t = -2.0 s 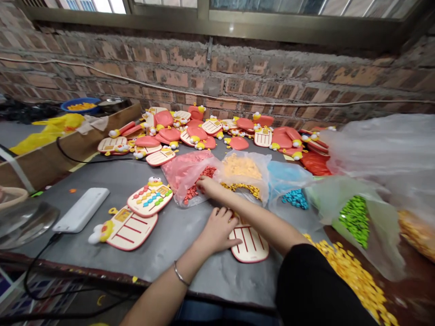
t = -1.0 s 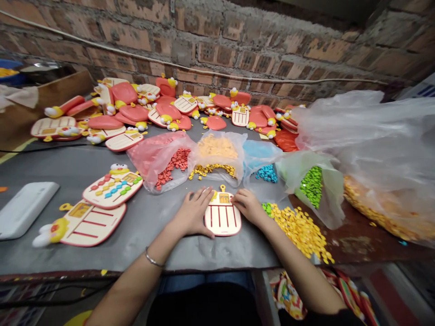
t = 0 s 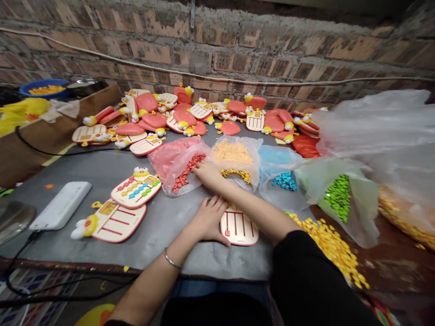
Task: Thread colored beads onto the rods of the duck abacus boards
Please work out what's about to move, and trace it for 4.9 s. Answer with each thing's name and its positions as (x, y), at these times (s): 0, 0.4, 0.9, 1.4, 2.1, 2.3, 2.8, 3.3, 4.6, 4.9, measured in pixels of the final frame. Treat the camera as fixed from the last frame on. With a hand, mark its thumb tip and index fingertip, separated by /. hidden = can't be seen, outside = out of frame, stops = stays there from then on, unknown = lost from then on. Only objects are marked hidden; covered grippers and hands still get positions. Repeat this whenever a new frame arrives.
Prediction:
red bead: hidden (205, 180) (248, 203) (247, 213) (229, 227) stops
red bead: hidden hidden hidden hidden hidden hidden (235, 191) (250, 204) (229, 222) (229, 222)
right hand: (197, 173)/(196, 174) (207, 178)/(204, 180) (250, 205)/(247, 208) (247, 214)/(245, 213) (198, 184)/(196, 183) (187, 181)/(185, 180) (235, 190)/(233, 191) (250, 207)/(248, 212) (187, 178)/(180, 177) (204, 182)/(203, 183)

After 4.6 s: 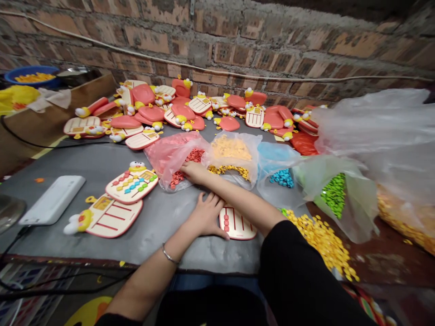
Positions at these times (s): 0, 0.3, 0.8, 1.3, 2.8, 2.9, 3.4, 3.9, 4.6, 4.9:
red bead: hidden (200, 179) (256, 197) (247, 199) (226, 213) stops
yellow bead: hidden hidden hidden hidden (247, 190) (246, 196) (248, 208) (233, 210) (236, 230) (236, 230)
right hand: (184, 174)/(177, 173) (202, 178)/(201, 178) (255, 195)/(255, 196) (246, 199)/(245, 202) (249, 191)/(245, 192) (250, 199)/(245, 200) (249, 208)/(247, 211) (235, 212)/(233, 215) (227, 165)/(224, 165) (232, 170)/(228, 169)

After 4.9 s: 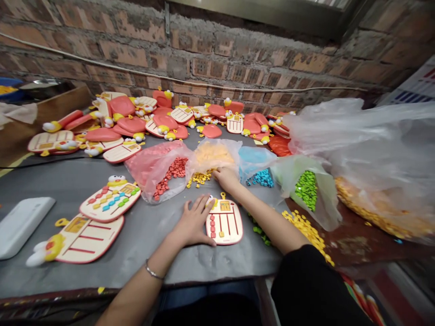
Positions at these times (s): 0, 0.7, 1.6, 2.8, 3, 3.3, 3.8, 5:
yellow bead: hidden (234, 202) (232, 205) (221, 229) stops
yellow bead: hidden hidden hidden hidden hidden hidden (232, 203) (220, 223)
left hand: (216, 245)/(215, 200) (217, 246)/(221, 209) (217, 245)/(221, 210) (218, 247)/(220, 208) (218, 247)/(220, 208) (217, 247)/(221, 208) (218, 246)/(221, 208) (217, 249)/(221, 217)
right hand: (216, 176)/(212, 175) (235, 201)/(233, 201) (235, 206)/(231, 208) (228, 192)/(224, 192) (227, 191)/(225, 195) (226, 195)/(222, 194) (232, 204)/(231, 204) (211, 179)/(207, 179)

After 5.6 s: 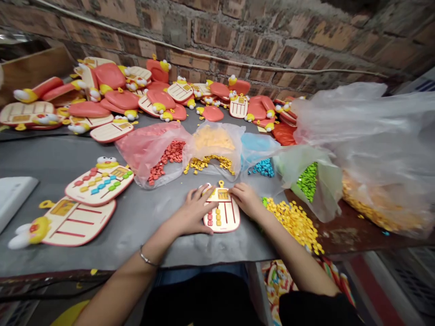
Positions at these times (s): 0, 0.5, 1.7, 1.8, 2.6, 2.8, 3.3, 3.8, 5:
yellow bead: (230, 191) (218, 206) hidden hidden hidden hidden hidden hidden hidden
blue bead: hidden hidden (231, 194) (231, 194) (224, 223) stops
blue bead: hidden hidden hidden hidden hidden hidden (229, 193) (229, 202) (224, 218)
left hand: (213, 235)/(218, 207) (213, 234)/(219, 197) (218, 233)/(223, 204) stops
right hand: (230, 193)/(229, 196) (220, 210)/(216, 203) (231, 194)/(228, 197) (232, 196)/(229, 198) (257, 176)/(254, 175) (255, 173)/(249, 173) (233, 194)/(229, 195) (231, 201)/(226, 201) (251, 183)/(249, 182)

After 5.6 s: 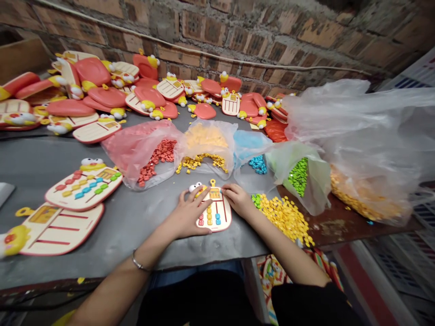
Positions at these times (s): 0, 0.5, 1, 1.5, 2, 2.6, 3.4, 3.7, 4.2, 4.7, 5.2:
blue bead: (222, 190) (222, 191) (221, 201) (218, 214) stops
blue bead: hidden hidden hidden hidden hidden (235, 187) (216, 202) (218, 211) stops
right hand: (223, 194)/(218, 195) (224, 196)/(219, 194) (220, 201)/(219, 197) (251, 167)/(249, 168) (253, 169)/(247, 167) (241, 187)/(235, 186) (217, 202)/(215, 192) (236, 202)/(233, 197) (255, 198)/(251, 199) (221, 192)/(220, 197) (244, 199)/(241, 197)

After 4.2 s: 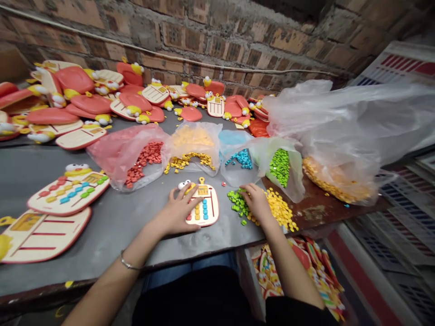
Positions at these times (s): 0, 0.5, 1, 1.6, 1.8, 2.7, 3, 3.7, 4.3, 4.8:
green bead: hidden (211, 188) (214, 191) (214, 202) (215, 219) stops
green bead: hidden hidden (230, 193) (219, 191) (213, 189) (215, 214) stops
green bead: hidden hidden hidden hidden hidden hidden (212, 191) (214, 207) stops
green bead: hidden hidden hidden hidden hidden hidden hidden hidden (213, 189) (214, 204)
left hand: (197, 226)/(204, 199) (204, 226)/(206, 198) (205, 230)/(208, 201) stops
right hand: (241, 190)/(238, 191) (209, 188)/(209, 193) (231, 193)/(228, 191) (215, 194)/(211, 197) (215, 189)/(212, 190) (227, 190)/(223, 191) (211, 190)/(212, 192) (231, 190)/(227, 188) (215, 189)/(212, 191) (242, 197)/(241, 201)

